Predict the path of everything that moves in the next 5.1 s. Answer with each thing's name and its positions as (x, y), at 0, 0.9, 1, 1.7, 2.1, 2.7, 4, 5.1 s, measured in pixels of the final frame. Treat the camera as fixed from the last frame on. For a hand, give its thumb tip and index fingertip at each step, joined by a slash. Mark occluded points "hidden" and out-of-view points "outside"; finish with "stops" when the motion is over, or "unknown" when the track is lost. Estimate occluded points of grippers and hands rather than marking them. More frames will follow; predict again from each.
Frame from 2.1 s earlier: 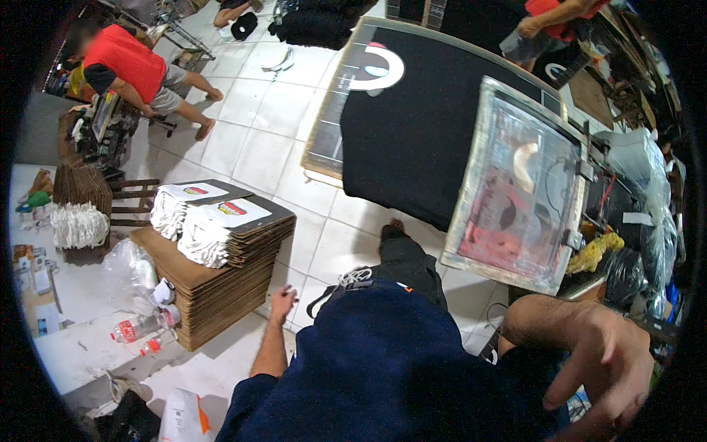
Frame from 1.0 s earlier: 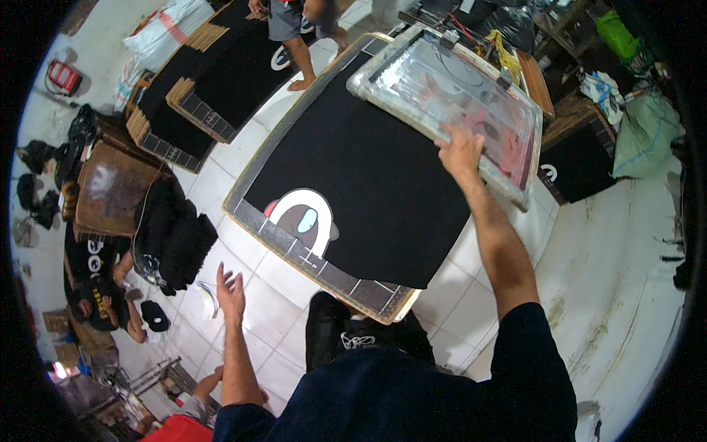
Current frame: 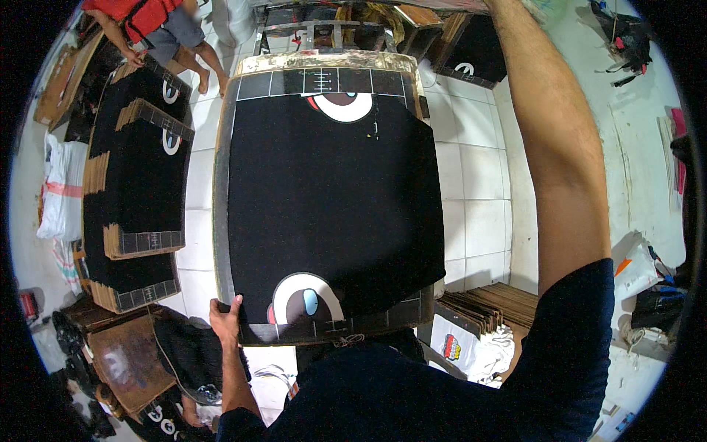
ink-stained screen printing frame: (425, 4) outside outside (360, 95) (357, 100) (358, 108) stops
board with black printed shirt: (329, 201) (333, 190) (332, 190) (329, 180) (329, 180) (326, 171) (327, 177) (326, 178)
left hand: (239, 297)/(224, 305) (245, 286)/(223, 294) (245, 286)/(223, 293) (264, 227)/(237, 215) (274, 149)/(251, 131) (217, 179)/(204, 178) (224, 224)/(217, 227) (219, 224)/(216, 225)
right hand: outside outside outside (375, 159)/(368, 149) (377, 166)/(370, 155) (448, 187)/(444, 191) (435, 186)/(440, 187) (435, 192)/(442, 193)

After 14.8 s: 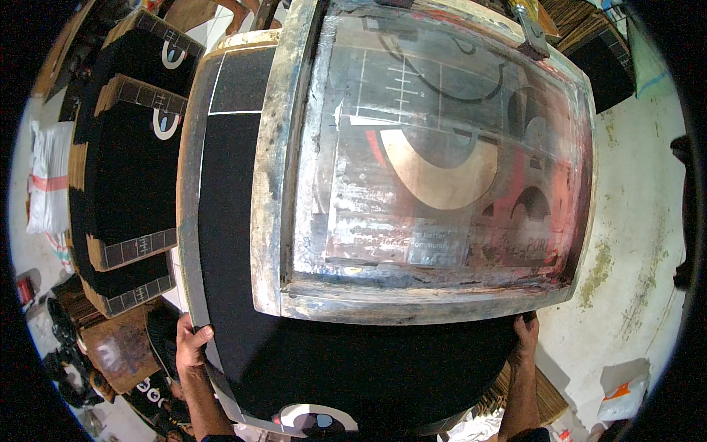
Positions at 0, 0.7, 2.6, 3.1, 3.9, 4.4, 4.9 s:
board with black printed shirt: (369, 281) (369, 280) (370, 297) (370, 296) (394, 308) (369, 284) (367, 283)
left hand: (212, 330)/(206, 310) (213, 329)/(205, 309) (231, 378)/(209, 372) (236, 368)/(209, 360) (245, 316)/(207, 293) (279, 287)/(229, 223) (199, 312)/(196, 298)

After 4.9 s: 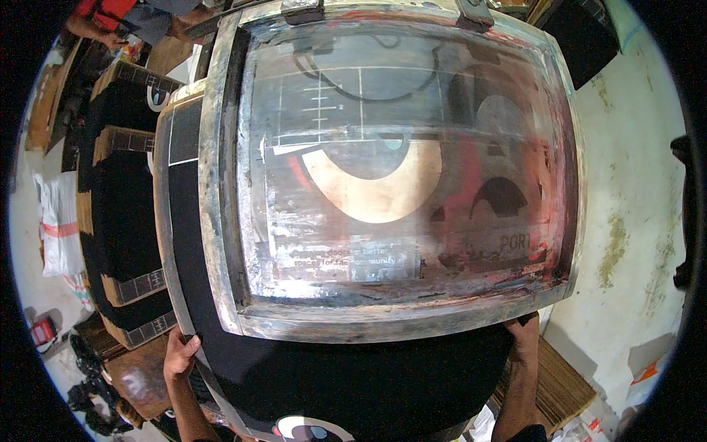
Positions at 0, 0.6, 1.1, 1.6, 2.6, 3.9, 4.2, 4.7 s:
board with black printed shirt: (348, 298) (348, 299) (342, 304) (337, 305) (335, 311) (339, 302) (348, 304) (350, 300)

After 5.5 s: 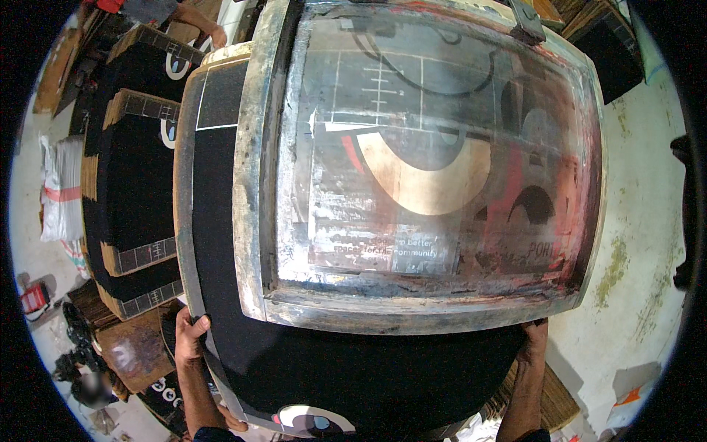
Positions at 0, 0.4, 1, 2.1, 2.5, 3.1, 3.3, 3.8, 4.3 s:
right hand: (517, 320)/(531, 297) (518, 319)/(531, 297) (522, 315)/(530, 301) (522, 316)/(533, 297) (520, 315)/(532, 293) (535, 306)/(526, 295) stops

